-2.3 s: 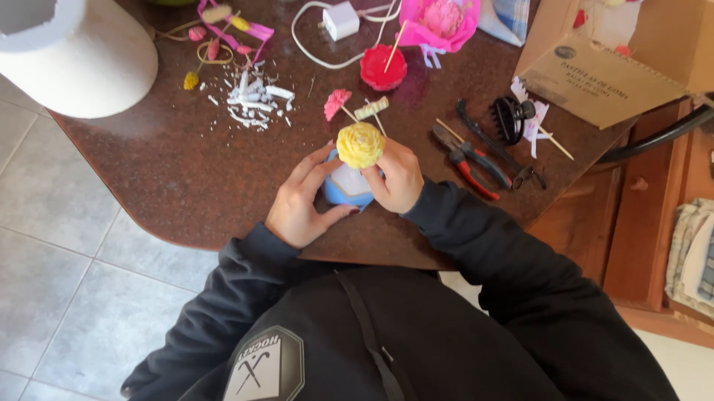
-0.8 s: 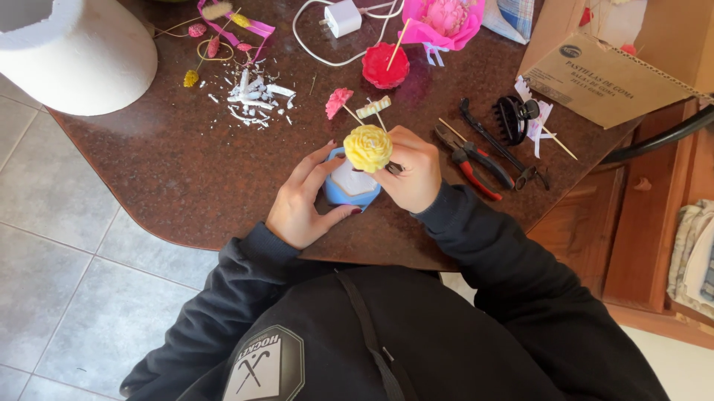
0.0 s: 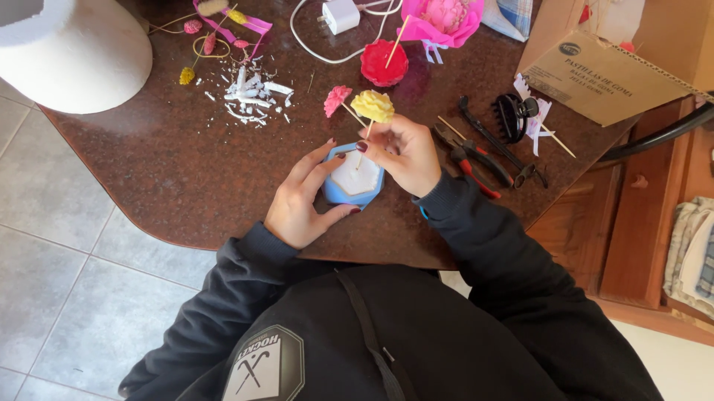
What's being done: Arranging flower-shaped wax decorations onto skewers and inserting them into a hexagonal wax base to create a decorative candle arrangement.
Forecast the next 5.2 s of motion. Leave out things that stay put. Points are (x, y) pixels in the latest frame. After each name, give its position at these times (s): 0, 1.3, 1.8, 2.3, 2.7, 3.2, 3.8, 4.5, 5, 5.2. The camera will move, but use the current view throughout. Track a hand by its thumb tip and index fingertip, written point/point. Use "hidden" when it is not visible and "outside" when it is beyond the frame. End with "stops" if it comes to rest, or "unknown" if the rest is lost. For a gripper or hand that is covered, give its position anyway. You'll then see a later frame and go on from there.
yellow wax flower on skewer: (371, 108) (410, 108) (404, 107) (418, 107) stops
large red wax flower on skewer: (385, 62) (385, 62) (385, 62) (385, 62) (385, 62) (376, 5) (330, 14) (273, 16) (258, 26) (214, 31)
red and black cutting pliers: (471, 155) (471, 155) (471, 155) (471, 155) (471, 155) (471, 155) (471, 155) (471, 155) (487, 143) (509, 128)
blue hexagonal wax base: (354, 176) (353, 174) (352, 173) (354, 171) (354, 171) (369, 170) stops
left hand: (351, 209)/(341, 156) (353, 209)/(341, 157) (351, 207)/(337, 156) (353, 206)/(335, 154) (351, 203)/(336, 156) (314, 111)/(343, 115) (341, 52)/(348, 41) (306, 40)/(313, 39) (299, 48)/(304, 40) (264, 46)/(269, 36)
right hand: (366, 148)/(370, 140) (418, 138)/(418, 130) (416, 130)/(423, 125) (421, 114)/(429, 120) (427, 80)/(430, 75) (408, 24)/(402, 25) (372, 130)/(376, 109) (530, 177)/(534, 160) (485, 166)/(504, 145) (492, 157)/(483, 136)

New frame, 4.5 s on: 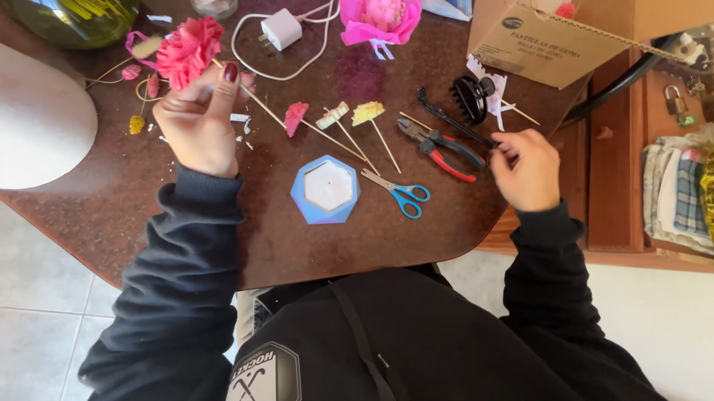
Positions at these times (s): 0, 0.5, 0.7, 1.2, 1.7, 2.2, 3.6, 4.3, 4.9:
large red wax flower on skewer: (190, 53) (173, 69) (123, 85) (129, 161) (146, 174) (135, 161) (146, 142) (174, 138) (307, 145)
red and black cutting pliers: (437, 147) (439, 132) (450, 116) (268, 205) (247, 206) (245, 204) (232, 204) (426, 141) hidden
left hand: (228, 70)/(236, 68) (219, 82)/(224, 72) (178, 90)/(181, 79) (174, 155)/(167, 144) (180, 172)/(165, 163) (168, 163)/(154, 157) (170, 151)/(158, 143) (197, 152)/(189, 138) (310, 168)/(310, 155)
right hand: (490, 156)/(490, 138) (444, 153)/(457, 130) (441, 147)/(429, 128) (282, 251)/(241, 206) (267, 250)/(220, 204) (268, 236)/(221, 214) (227, 197)/(217, 218) (421, 156)/(433, 133) (333, 184)/(324, 104)

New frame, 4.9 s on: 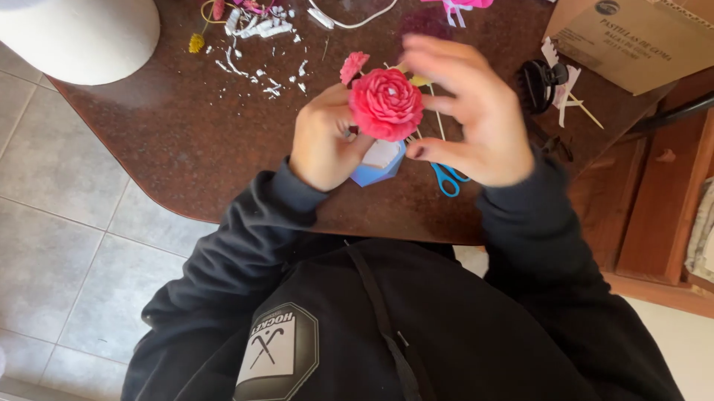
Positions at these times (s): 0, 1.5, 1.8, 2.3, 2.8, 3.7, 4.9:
yellow wax flower on skewer: (421, 80) (421, 80) (421, 80) (421, 80) (421, 80) (342, 162) (145, 96)
red and black cutting pliers: hidden hidden hidden hidden (488, 139) (488, 139) (514, 157)
left hand: (382, 130)/(388, 116) (368, 175)/(346, 98) (370, 173)/(349, 99) (368, 171)/(345, 96) (366, 169)/(339, 95) (353, 191)/(352, 172) (203, 99)/(187, 81)
right hand: (413, 148)/(428, 60) (398, 137)/(390, 98) (405, 127)/(396, 86) (411, 118)/(404, 82) (462, 79)/(460, 64) (370, 186)/(374, 182) (488, 188)/(471, 156)

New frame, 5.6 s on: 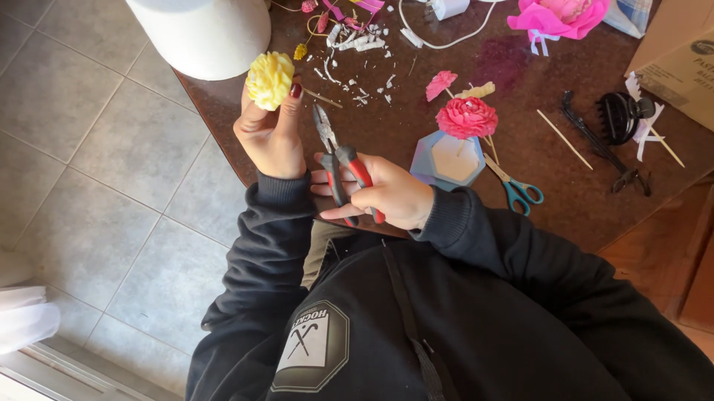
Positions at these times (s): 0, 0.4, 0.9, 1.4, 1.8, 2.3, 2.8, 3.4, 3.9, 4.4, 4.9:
yellow wax flower on skewer: (270, 81) (284, 86) (301, 95) (306, 91) (261, 96) (308, 112) (475, 168) (469, 166) (465, 170) (470, 169) (472, 169)
red and black cutting pliers: (340, 162) (345, 151) (346, 151) (344, 156) (335, 152) (342, 139) (333, 141) stops
left hand: (296, 89)/(292, 78) (310, 95)/(305, 85) (314, 106)/(312, 99) (317, 103)/(314, 97) (287, 104)/(281, 94) (329, 127)/(324, 116) (463, 180)/(466, 169) (439, 182)/(443, 173) (441, 183)/(446, 174) (449, 182)/(446, 179) (451, 180)/(446, 178)
right hand: (354, 208)/(314, 159) (354, 194)/(317, 155) (341, 154)/(324, 167) (336, 146)/(330, 169) (334, 163)/(325, 154) (350, 162)/(357, 120) (472, 199)/(489, 152) (471, 185)/(485, 152) (469, 191)/(482, 157) (475, 191)/(483, 158) (476, 193)/(491, 160)

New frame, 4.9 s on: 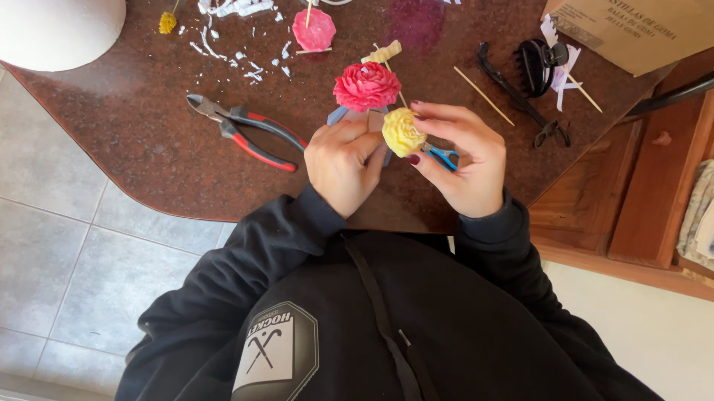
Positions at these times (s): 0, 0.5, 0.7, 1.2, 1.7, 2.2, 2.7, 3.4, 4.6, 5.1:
yellow wax flower on skewer: (404, 131) (404, 134) (396, 140) (390, 147) (391, 145) (388, 150) (386, 150) (395, 134) (396, 138) (402, 138)
left hand: (384, 146)/(379, 146) (386, 149)/(382, 145) (385, 156)/(376, 153) (373, 156)/(369, 159) (375, 156)/(367, 157) (369, 156)/(371, 151) (376, 175)/(362, 116) (377, 147)/(379, 137) (378, 154)/(373, 152) (388, 150)/(383, 143)
right hand: (411, 157)/(418, 120) (406, 166)/(420, 120) (402, 163)/(414, 129) (397, 172)/(407, 139) (399, 169)/(405, 137) (404, 172)/(404, 137) (405, 173)/(405, 139) (425, 154)/(413, 121) (437, 148)/(436, 111) (431, 150)/(429, 115)

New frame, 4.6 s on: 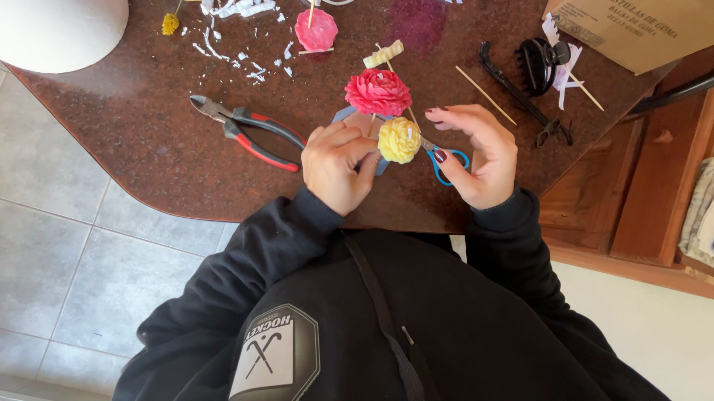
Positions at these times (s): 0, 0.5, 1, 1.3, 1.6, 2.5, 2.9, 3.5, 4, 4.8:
cream wax daisy on skewer: (384, 55) (384, 55) (384, 55) (384, 55) (384, 55) (322, 113) (203, 126) (90, 76) (135, 61) (116, 61)
red and black cutting pliers: (240, 126) (240, 126) (240, 126) (240, 126) (240, 126) (240, 126) (240, 126) (259, 130) (245, 177) (246, 201)
left hand: (380, 156)/(375, 153) (390, 152)/(385, 145) (385, 154)/(382, 147) (381, 170)/(372, 139) (352, 154)/(338, 135) (281, 150)/(279, 140) (235, 145)/(225, 129) (129, 85)/(120, 81) (172, 75)/(160, 71) (159, 76)/(140, 62)
right hand: (439, 150)/(438, 113) (433, 152)/(431, 118) (421, 153)/(424, 120) (427, 150)/(428, 115) (452, 128)/(447, 100) (367, 164)/(361, 164) (281, 182)/(274, 153) (280, 136)/(283, 119) (268, 199)/(218, 170) (283, 191)/(233, 195)

